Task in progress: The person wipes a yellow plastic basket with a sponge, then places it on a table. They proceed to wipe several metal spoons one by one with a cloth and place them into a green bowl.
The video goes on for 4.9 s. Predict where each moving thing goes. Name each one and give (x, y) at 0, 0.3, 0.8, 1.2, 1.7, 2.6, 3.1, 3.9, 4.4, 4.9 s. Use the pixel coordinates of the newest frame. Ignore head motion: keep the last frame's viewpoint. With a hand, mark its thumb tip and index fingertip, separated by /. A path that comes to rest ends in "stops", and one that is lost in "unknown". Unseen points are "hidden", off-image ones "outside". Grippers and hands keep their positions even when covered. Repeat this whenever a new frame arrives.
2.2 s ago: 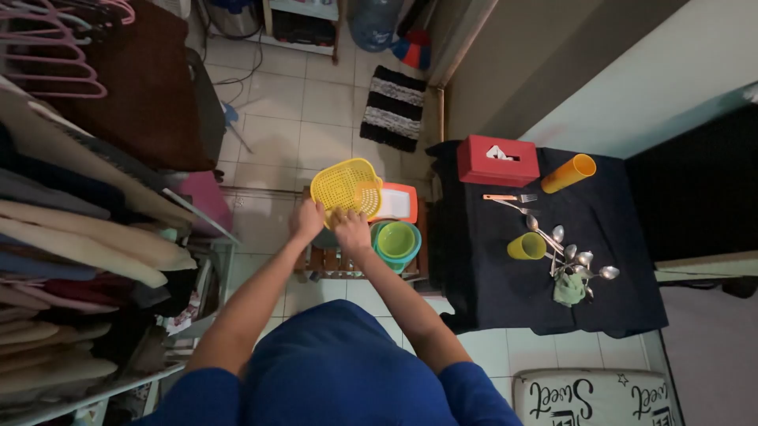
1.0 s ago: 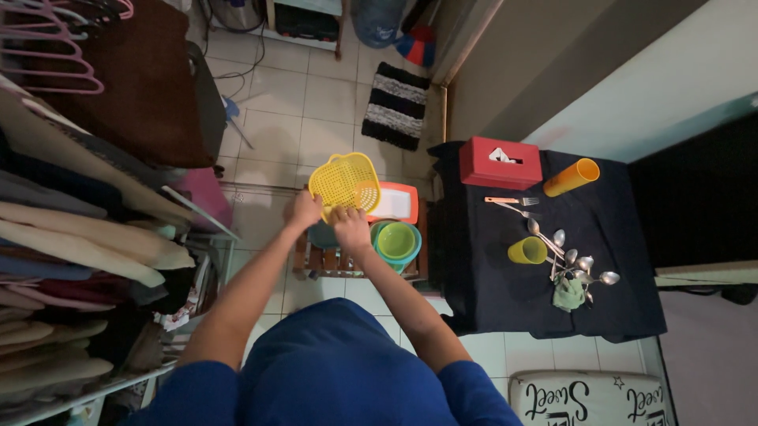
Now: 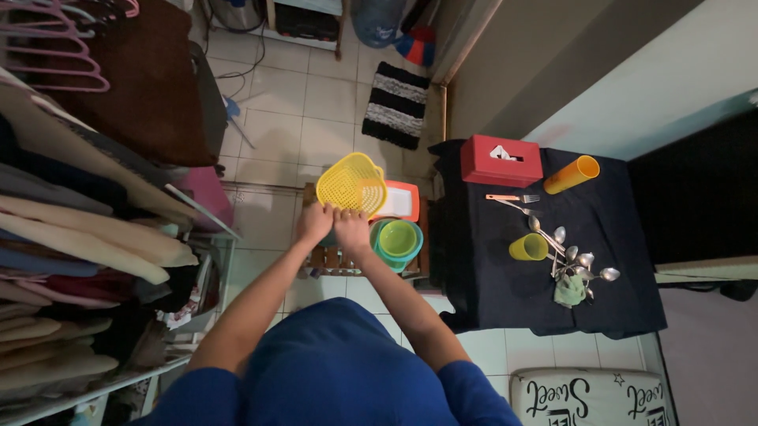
yellow plastic basket: (352, 186) (347, 188) (341, 191) (349, 189) (333, 195) (344, 184) (331, 197) (347, 207) (336, 209) (328, 191)
yellow sponge: (341, 214) (341, 214) (352, 214) (350, 213) (348, 212) (343, 211) (359, 209) (379, 182) (333, 187) (344, 199)
left hand: (329, 203)/(329, 216) (323, 197)/(319, 207) (318, 191)/(309, 200) (326, 201)/(324, 214) (304, 190)/(299, 200) (321, 196)/(313, 192) (311, 198)/(303, 204) (329, 196)/(331, 206) (318, 198)/(325, 200) (295, 195)/(307, 195)
right hand: (340, 217)/(337, 211) (337, 220)/(335, 215) (348, 220)/(346, 218) (336, 220)/(334, 215) (341, 225)/(339, 218) (338, 221)/(334, 216) (355, 222)/(351, 222) (378, 192)/(383, 177) (338, 203)/(326, 193) (346, 221)/(341, 198)

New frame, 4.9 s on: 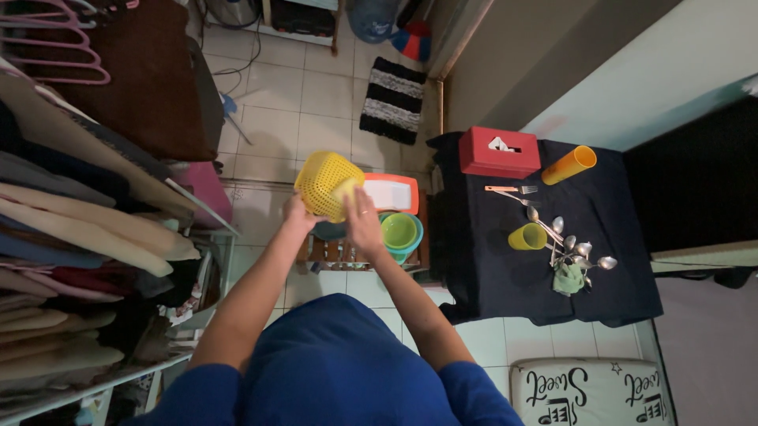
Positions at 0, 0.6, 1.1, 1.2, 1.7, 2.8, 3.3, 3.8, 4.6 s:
yellow plastic basket: (328, 185) (338, 205) (333, 183) (329, 180) (339, 205) (330, 176) (323, 173) (328, 184) (408, 228)
yellow sponge: (345, 192) (352, 170) (327, 187) (337, 190) (367, 188) (318, 190) (353, 195) (377, 200) (465, 240)
left hand: (295, 190)/(307, 189) (310, 199)/(319, 201) (302, 186)/(313, 189) (296, 186)/(308, 189) (309, 194)/(318, 198) (297, 183)/(308, 184) (297, 183)/(304, 178) (297, 195)/(308, 190) (383, 239)/(391, 232)
right hand: (347, 214)/(341, 191) (353, 175)/(348, 166) (328, 211)/(319, 189) (335, 214)/(329, 193) (370, 173)/(365, 173) (331, 212)/(319, 199) (357, 209)/(352, 204) (373, 218)/(376, 202) (447, 252)/(454, 237)

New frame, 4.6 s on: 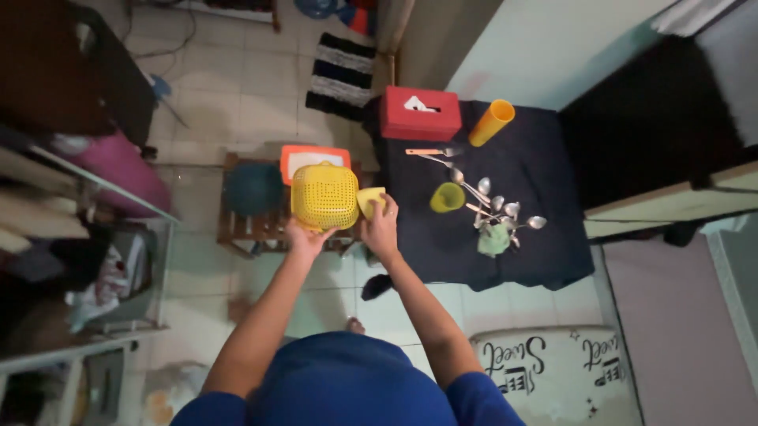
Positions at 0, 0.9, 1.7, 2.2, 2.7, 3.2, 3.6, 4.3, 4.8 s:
yellow plastic basket: (324, 196) (364, 220) (385, 217) (391, 217) (402, 208) (394, 225) (389, 210) (398, 228) (381, 210)
yellow sponge: (371, 201) (421, 232) (431, 245) stops
light green cloth: (494, 239) (494, 239) (482, 231) (492, 220) (426, 218) (410, 197) (423, 197) (401, 203) (422, 191)
left hand: (295, 209)/(309, 203) (333, 234)/(343, 230) (361, 236)/(367, 230) (369, 228)/(368, 223) (380, 219)/(375, 211) (383, 216)/(387, 218) (362, 208)/(371, 202) (368, 215)/(373, 219) (352, 213)/(362, 207)
right hand: (366, 220)/(370, 203) (405, 248)/(411, 226) (466, 242)/(480, 223) (481, 224)/(490, 216) (395, 232)/(392, 208) (404, 195)/(404, 177) (416, 196)/(419, 176) (379, 203)/(374, 187) (414, 188)/(417, 172)

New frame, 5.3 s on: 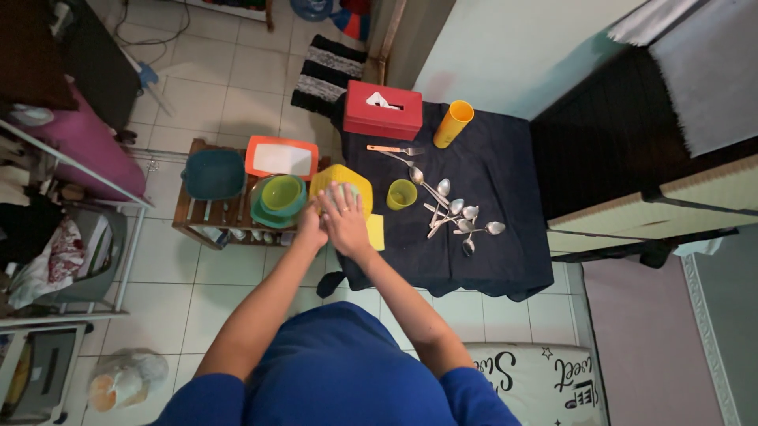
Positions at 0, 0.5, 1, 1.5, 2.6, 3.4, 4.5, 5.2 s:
yellow plastic basket: (341, 193) (341, 214) (334, 198) (325, 190) (343, 199) (349, 202) (348, 210) (364, 219)
light green cloth: (343, 193) (346, 183) (368, 176) (359, 185) (375, 197) (338, 194) (338, 228) (345, 199)
left hand: (313, 191)/(319, 188) (334, 184)/(334, 185) (303, 177)/(309, 179) (296, 184)/(301, 180) (326, 192)/(303, 176) (323, 209)/(314, 200) (317, 217)/(311, 198) (329, 225)/(327, 210)
right hand: (324, 214)/(317, 191) (344, 169)/(340, 164) (372, 170)/(368, 167) (362, 186)/(370, 177) (369, 200)/(376, 191) (331, 205)/(358, 183) (348, 242)/(351, 235) (337, 210)/(342, 211)

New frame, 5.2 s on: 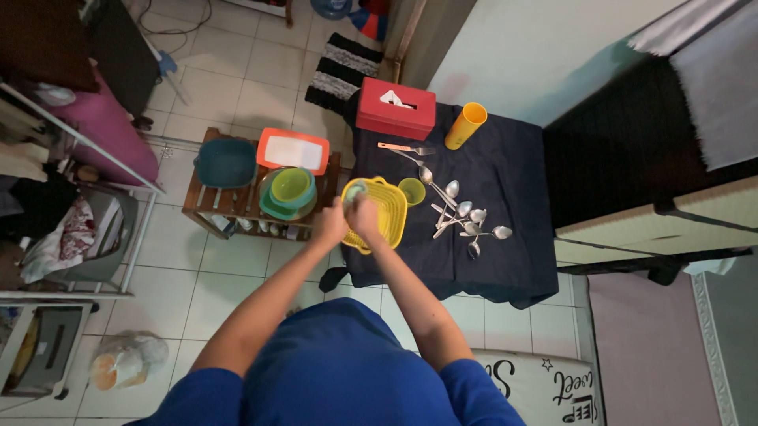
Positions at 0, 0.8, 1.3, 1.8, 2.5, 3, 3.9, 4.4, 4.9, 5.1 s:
yellow plastic basket: (374, 214) (357, 204) (367, 207) (372, 207) (339, 186) (319, 175) (289, 141) (297, 152) (302, 160) (300, 148)
light green cloth: (356, 194) (345, 222) (372, 191) (352, 190) (349, 206) (344, 204) (317, 175) (322, 189) (326, 195) (325, 177)
left hand: (340, 218)/(339, 203) (328, 210)/(322, 194) (339, 216)/(333, 199) (345, 214)/(341, 204) (315, 198)/(305, 180) (288, 176)/(286, 170) (269, 154)/(261, 141) (285, 158)/(279, 150) (287, 171)/(277, 164) (289, 167)/(280, 158)
right hand: (348, 204)/(353, 205) (355, 233)/(355, 227) (377, 201)/(378, 190) (343, 197)/(349, 183) (343, 213)/(350, 206) (348, 187)/(353, 188) (319, 158)/(320, 161) (325, 174)/(324, 179) (327, 181)/(327, 185) (326, 158)/(327, 167)

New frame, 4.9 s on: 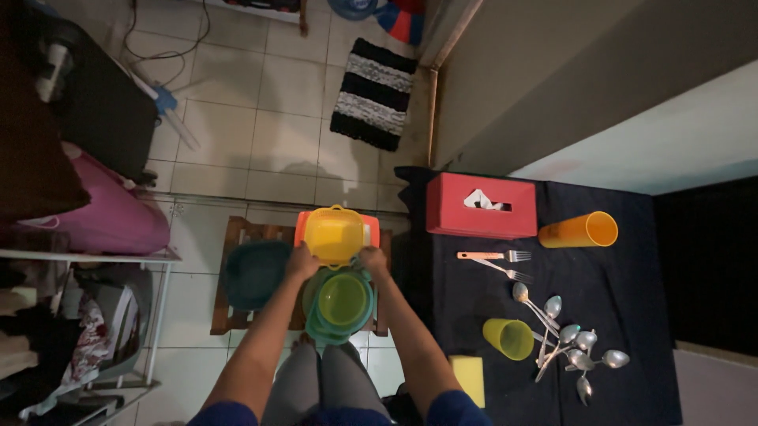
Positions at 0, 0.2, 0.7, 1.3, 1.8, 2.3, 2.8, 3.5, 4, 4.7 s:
yellow plastic basket: (334, 235) (336, 238) (339, 249) (350, 260) stops
light green cloth: (361, 265) (367, 266) (374, 263) (403, 317) (465, 340) (504, 321) (505, 321) (521, 296) (469, 282) (442, 300)
metal spoon: (560, 344) (560, 344) (560, 344) (560, 344) (560, 344) (560, 344) (525, 319) (518, 348) (463, 338) (445, 322)
left hand: (319, 255)/(306, 242) (323, 258)/(310, 242) (333, 268)/(325, 243) (385, 310)/(387, 289) (453, 356)/(443, 355) (497, 346)/(492, 336) (485, 329)/(478, 322) (479, 341)/(479, 336) (439, 339)/(442, 335) (434, 301)/(433, 290)
right hand: (362, 249)/(361, 250) (368, 246)/(366, 249) (385, 247)/(383, 246) (415, 298)/(412, 295) (476, 321)/(468, 317) (520, 312)/(511, 309) (520, 315)/(513, 311) (506, 293)/(528, 276) (462, 279)/(473, 272) (441, 311)/(437, 287)

